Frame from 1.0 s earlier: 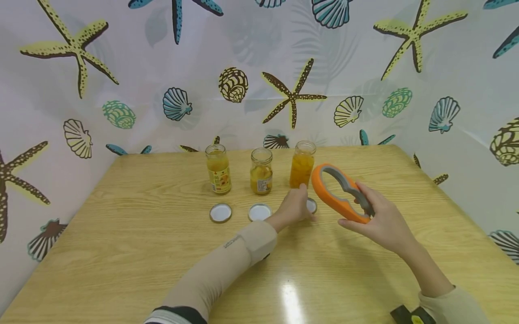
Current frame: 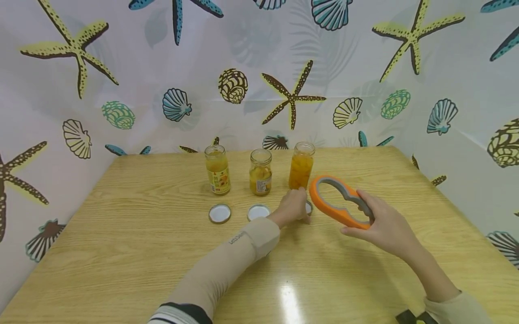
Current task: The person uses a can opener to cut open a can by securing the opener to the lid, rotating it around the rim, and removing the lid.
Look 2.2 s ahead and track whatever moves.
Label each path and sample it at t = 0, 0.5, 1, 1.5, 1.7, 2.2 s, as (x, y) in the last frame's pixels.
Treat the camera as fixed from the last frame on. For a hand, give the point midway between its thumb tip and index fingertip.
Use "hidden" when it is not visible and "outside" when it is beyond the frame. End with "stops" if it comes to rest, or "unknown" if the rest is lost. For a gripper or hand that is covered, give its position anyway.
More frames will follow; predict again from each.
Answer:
orange and gray jar opener: (344, 202) (352, 209) (358, 216) (359, 220) (356, 223) (356, 228)
right hand: (346, 208) (355, 214) (361, 221) (361, 225) (357, 226) (360, 233)

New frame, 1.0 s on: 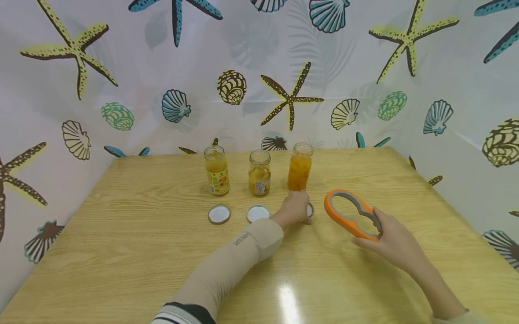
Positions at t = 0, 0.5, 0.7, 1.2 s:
orange and gray jar opener: (356, 215) (357, 219) (354, 222) (354, 228)
right hand: (359, 220) (359, 225) (355, 226) (359, 232)

